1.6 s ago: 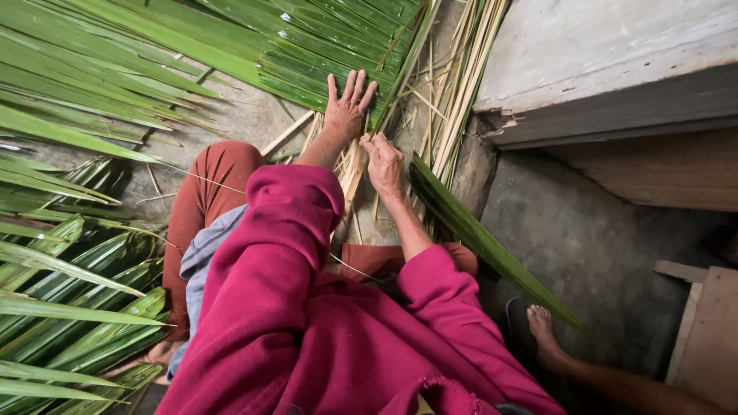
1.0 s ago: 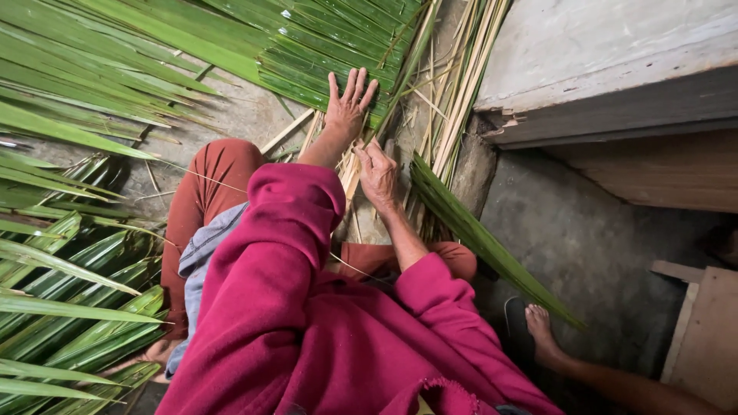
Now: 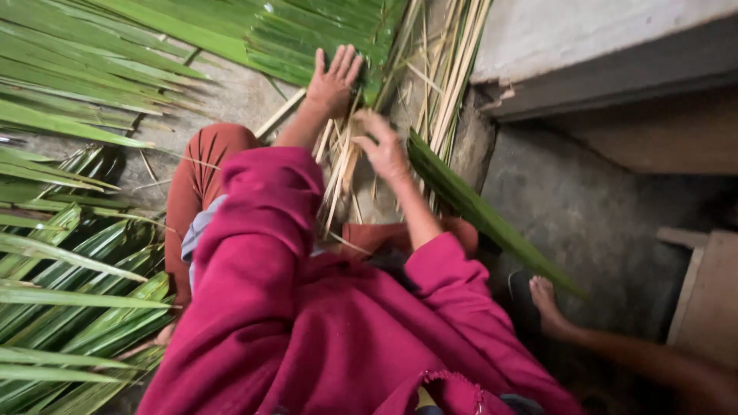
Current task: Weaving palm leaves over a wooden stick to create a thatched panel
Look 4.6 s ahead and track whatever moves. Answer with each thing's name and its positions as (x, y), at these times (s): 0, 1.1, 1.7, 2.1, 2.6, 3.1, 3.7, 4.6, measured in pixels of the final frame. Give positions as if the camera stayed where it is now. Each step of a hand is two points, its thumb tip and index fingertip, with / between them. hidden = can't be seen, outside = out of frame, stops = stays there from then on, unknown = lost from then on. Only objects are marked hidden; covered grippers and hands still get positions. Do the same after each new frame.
long green palm leaf: (484, 219) (495, 221) (461, 207) (447, 207) (443, 210) (464, 189) stops
left hand: (347, 95)/(359, 55) (390, 158)/(390, 151) (391, 150)/(383, 149) (390, 163)/(378, 164) (391, 175)/(381, 172) (390, 234)/(375, 239) (383, 195)/(388, 184) (421, 81)/(439, 36)
right hand: (355, 139)/(354, 117) (444, 156)/(447, 151) (434, 172)/(440, 161) (434, 187)/(436, 163) (433, 193)/(433, 166) (432, 189)/(432, 162) (430, 186)/(434, 160) (443, 119)/(467, 91)

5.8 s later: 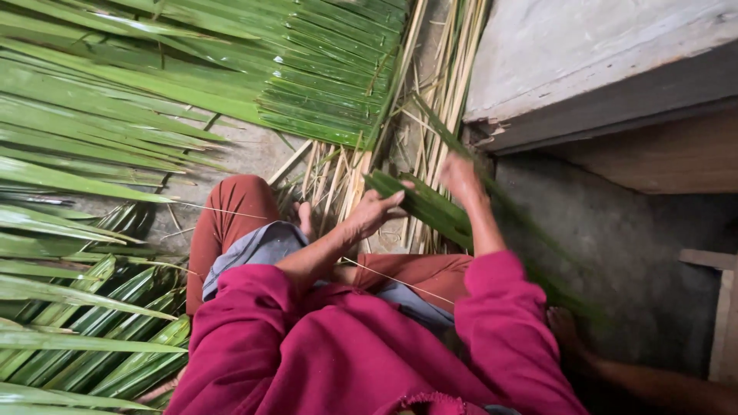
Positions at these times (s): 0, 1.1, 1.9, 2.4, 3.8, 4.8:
long green palm leaf: (438, 213) (423, 238) (422, 240) (417, 241) (453, 193) (447, 161)
long green palm leaf: hidden (467, 169) (457, 164) (434, 182) (466, 164) (468, 145)
long green palm leaf: (490, 184) (515, 219) (480, 203) stops
left hand: (409, 191)/(410, 183) (364, 215)/(348, 213) (361, 218)/(351, 220) (363, 219)/(356, 222) (422, 166)/(422, 163) (431, 129)/(430, 125)
right hand: (441, 179)/(446, 174) (461, 179)/(474, 170) (457, 167)/(466, 162) (423, 167)/(425, 169) (465, 154)/(471, 159) (446, 111)/(455, 120)

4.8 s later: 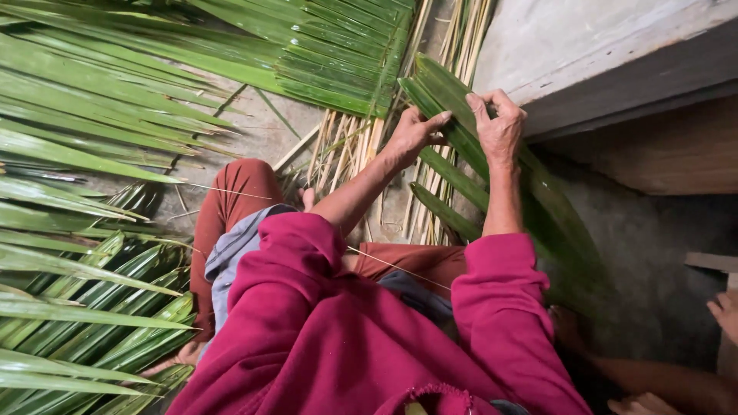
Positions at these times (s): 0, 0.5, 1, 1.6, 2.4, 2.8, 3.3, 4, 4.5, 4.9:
thatched palm leaf panel: (334, 48) (334, 48) (334, 48) (349, 41) (329, 32) stops
long green palm leaf: (467, 148) (476, 157) (462, 179) (427, 136) (391, 122) (383, 116) (376, 115) (371, 114) stops
long green palm leaf: (490, 133) (510, 150) (462, 162) (431, 121) (391, 108) (384, 102) (376, 98) (370, 96) stops
left hand: (453, 114)/(452, 110) (448, 119)/(447, 125) (365, 133)/(357, 142) (330, 87)/(323, 93) (312, 81)/(309, 89) (311, 77)/(307, 87) (314, 76)/(308, 81) (312, 77)/(308, 87) (308, 75)/(301, 81) (308, 73)/(304, 81)
right hand: (470, 96)/(478, 106) (462, 112)/(475, 117) (406, 128)/(411, 121) (378, 148)/(381, 147) (400, 113)/(399, 100) (397, 113)/(410, 110) (387, 104)/(402, 118) stops

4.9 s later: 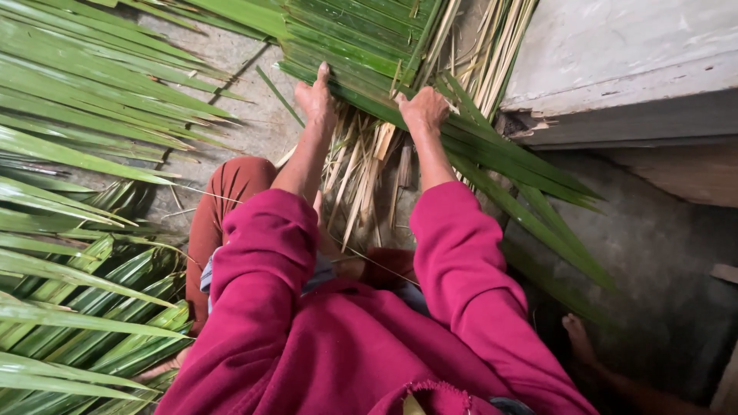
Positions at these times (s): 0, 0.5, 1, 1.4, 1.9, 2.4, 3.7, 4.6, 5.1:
long green palm leaf: (386, 110) (379, 111) (377, 104) (362, 98) (354, 94) (355, 96) (348, 96) (348, 93) (350, 99)
long green palm leaf: (386, 92) (379, 92) (375, 86) (364, 81) (358, 77) (359, 79) (348, 80) (348, 76) (350, 83)
left hand: (324, 67)/(319, 75) (387, 142)/(377, 134) (395, 125)/(383, 130) (378, 92)/(374, 121) (378, 91)/(378, 119) (381, 97)/(382, 119) (387, 92)/(388, 106) (388, 91)/(389, 110) (390, 97)/(391, 109)
right hand: (400, 96)/(418, 109) (397, 100)/(414, 108) (394, 94)/(414, 102) (392, 91)/(416, 98) (390, 91)/(414, 96) (392, 95)/(415, 102) (396, 85)/(413, 89) (402, 87)/(403, 92) (399, 94)/(415, 94)

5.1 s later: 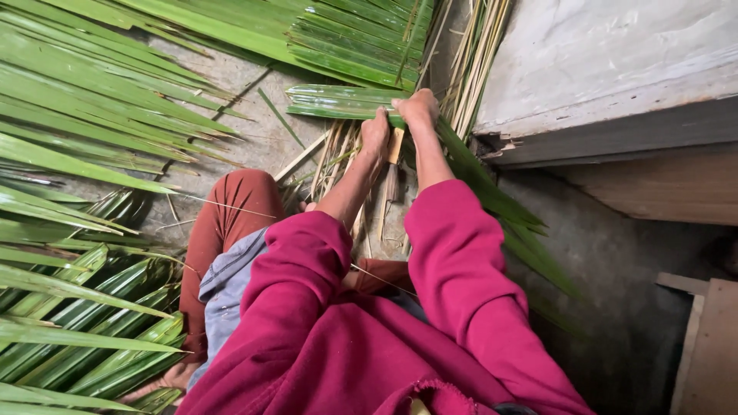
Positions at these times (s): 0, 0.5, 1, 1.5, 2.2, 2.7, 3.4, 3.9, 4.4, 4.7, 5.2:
long green palm leaf: (348, 110) (349, 112) (354, 119) (307, 88) (286, 94) (286, 90) (275, 120) (278, 104) (276, 89) (282, 73) (283, 66)
long green palm leaf: (348, 95) (349, 97) (353, 95) (309, 72) (288, 79) (288, 80) (278, 110) (280, 93) (279, 77) (285, 59) (286, 52)
left hand: (389, 109)/(387, 121) (391, 107)/(387, 121) (391, 105)/(385, 126) (354, 92)/(338, 99) (336, 85)/(327, 98) (342, 89)/(328, 96) (337, 93)/(332, 110) (342, 80)/(334, 99) (342, 73)/(331, 88) (345, 77)/(329, 85) (351, 78)/(333, 85)
right hand: (395, 106)/(410, 107) (395, 104)/(412, 107) (405, 100)/(414, 105) (407, 108)/(413, 114) (393, 110)/(404, 110) (397, 106)/(404, 106) (422, 107)/(420, 105) (420, 96)/(419, 101) (413, 84)/(417, 90) (406, 97)/(412, 95) (402, 93)/(406, 92)

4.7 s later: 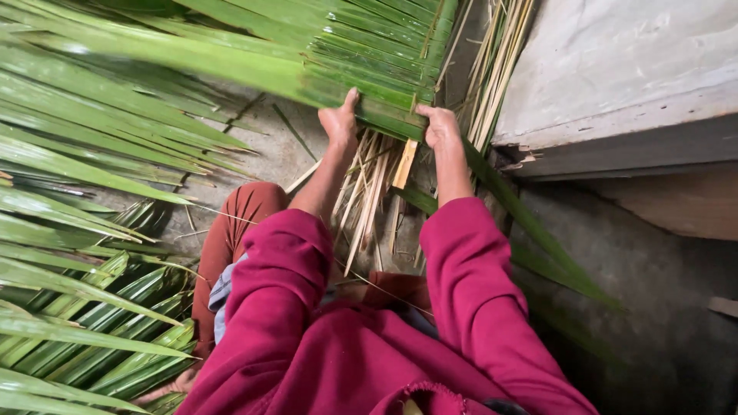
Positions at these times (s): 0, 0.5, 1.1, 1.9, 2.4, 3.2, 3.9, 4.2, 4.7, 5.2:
thatched palm leaf panel: (371, 46) (371, 46) (371, 46) (376, 12) (372, 35) (370, 36) (371, 30) (372, 25) (382, 20) (381, 27)
flat wooden stick: (405, 164) (405, 164) (405, 164) (412, 138) (410, 145) (410, 147) (418, 138) (422, 128) (432, 116) (430, 124)
long green palm leaf: (297, 88) (299, 81) (292, 82) (299, 76) (301, 77) (303, 79) (303, 70) (302, 66) (310, 59) (311, 64)
long green palm leaf: (300, 74) (301, 67) (295, 67) (302, 59) (304, 63) (306, 64) (307, 56) (305, 52) (313, 46) (314, 50)
thin stitching strip: (429, 48) (429, 48) (429, 48) outside (471, 36) (461, 43) (432, 57) (431, 41) (443, 28) (448, 36)
left hand: (357, 89)/(342, 98) (362, 90)/(345, 97) (397, 96)/(385, 111) (400, 95)/(400, 106) (398, 89)/(400, 103) (398, 89)/(400, 104) (408, 78)/(397, 96) (410, 75)/(396, 91) (420, 60)/(404, 74) (420, 68)/(401, 83)
right hand: (418, 107)/(424, 105) (414, 103)/(418, 102) (416, 99)/(429, 100) (459, 29)/(452, 23) (431, 70)/(430, 65) (424, 76)/(426, 69) (459, 86)/(469, 74) (432, 86)/(436, 73) (416, 139)/(418, 122) (441, 100)/(437, 101)

